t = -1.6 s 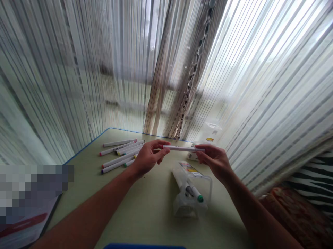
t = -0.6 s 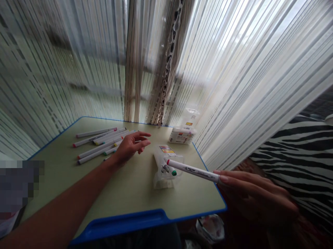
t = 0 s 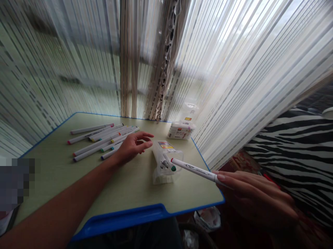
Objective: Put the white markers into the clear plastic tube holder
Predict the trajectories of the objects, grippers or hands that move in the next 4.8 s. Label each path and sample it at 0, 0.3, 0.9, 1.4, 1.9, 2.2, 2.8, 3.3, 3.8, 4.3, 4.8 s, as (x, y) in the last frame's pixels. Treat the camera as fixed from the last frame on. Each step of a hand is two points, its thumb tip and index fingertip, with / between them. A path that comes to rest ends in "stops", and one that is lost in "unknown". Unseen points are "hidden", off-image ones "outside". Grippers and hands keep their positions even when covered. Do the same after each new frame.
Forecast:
white marker with red ends: (197, 171) (196, 171) (190, 172) (181, 169) (176, 165) (174, 163) stops
right hand: (225, 187)/(220, 180) (220, 186)/(217, 177) (208, 187)/(203, 180) (188, 183)/(187, 176) (179, 177)/(181, 173) (177, 175)/(180, 171) (177, 173)/(180, 171) (179, 174)/(179, 166) (184, 175)/(182, 172) (183, 174)/(179, 170) (191, 141)/(188, 141)

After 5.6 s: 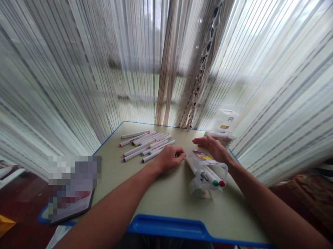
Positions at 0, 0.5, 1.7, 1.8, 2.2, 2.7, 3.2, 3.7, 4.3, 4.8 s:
white marker with dark blue ends: (159, 151) (159, 152) (168, 148) (173, 146) (184, 148) (194, 143) stops
left hand: (186, 156)/(185, 159) (173, 151)/(174, 148) (177, 144)/(179, 141) (181, 143)/(183, 140) (189, 147)/(195, 140) (187, 143)/(188, 141) (181, 137)/(183, 139) (183, 140)/(183, 137) stops
right hand: (207, 135)/(195, 141) (212, 136)/(196, 142) (212, 138)/(197, 143) (211, 138)/(198, 143) (204, 145)/(201, 137) (212, 136)/(209, 135) (210, 137)/(207, 135) (207, 140)/(205, 137) stops

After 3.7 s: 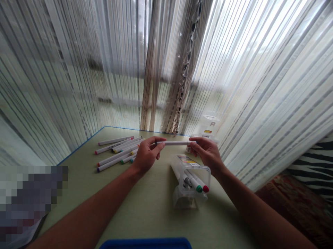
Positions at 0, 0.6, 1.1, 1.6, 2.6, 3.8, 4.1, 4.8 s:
left hand: (167, 144)/(167, 142) (167, 143)/(167, 141) (168, 144)/(168, 141) (171, 147)/(169, 144) (171, 145)/(171, 144) (164, 140)/(169, 143) (164, 140)/(169, 142) (172, 148)/(171, 148)

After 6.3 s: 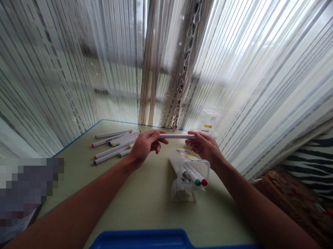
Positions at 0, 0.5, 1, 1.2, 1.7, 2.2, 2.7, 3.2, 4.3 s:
left hand: (162, 133)/(167, 134) (166, 135)/(167, 136) (170, 141)/(168, 140) (171, 142)/(168, 140) (169, 138)/(169, 138) (165, 135)/(168, 135) (162, 133)/(167, 135) (166, 136)/(167, 136) (171, 140)/(169, 141)
right hand: (194, 133)/(189, 133) (193, 134)/(189, 134) (188, 140)/(188, 138) (187, 141)/(188, 140) (190, 138)/(187, 137) (193, 136)/(188, 135) (194, 135)/(188, 134) (191, 137)/(189, 135) (190, 138)/(187, 137)

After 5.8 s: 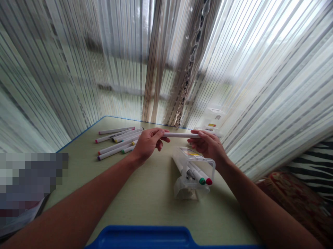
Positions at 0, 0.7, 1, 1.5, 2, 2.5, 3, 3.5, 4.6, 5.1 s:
left hand: (167, 131)/(170, 133) (174, 138)/(172, 138) (174, 138)/(172, 137) (174, 136)/(172, 137) (170, 133)/(171, 135) (167, 131)/(171, 133) (167, 131)/(170, 134) (168, 131)/(170, 133) (174, 137)/(172, 138) (174, 136)/(172, 137)
right hand: (198, 133)/(192, 132) (192, 138)/(190, 136) (192, 138)/(190, 137) (194, 137)/(190, 136) (196, 136)/(191, 134) (198, 134)/(191, 133) (198, 134)/(191, 133) (196, 135)/(192, 133) (192, 139)/(190, 138) (193, 137)/(190, 135)

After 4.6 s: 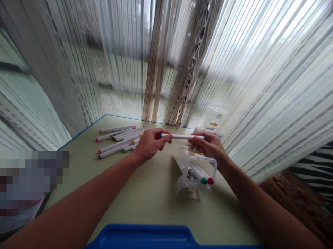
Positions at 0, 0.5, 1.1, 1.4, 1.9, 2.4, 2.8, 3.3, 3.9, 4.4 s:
left hand: (175, 136)/(173, 137) (175, 135)/(173, 136) (169, 130)/(171, 132) (167, 130)/(171, 132) (166, 129)/(171, 131) (174, 133)/(172, 133) (175, 138)/(172, 136) (176, 136)/(174, 135) (171, 133)/(172, 133) (169, 131)/(172, 133)
right hand: (193, 138)/(191, 137) (195, 136)/(191, 134) (197, 134)/(192, 133) (198, 134)/(192, 133) (199, 133)/(192, 132) (196, 135)/(192, 133) (193, 137)/(191, 136) (193, 137)/(192, 136) (196, 135)/(192, 134) (199, 134)/(193, 132)

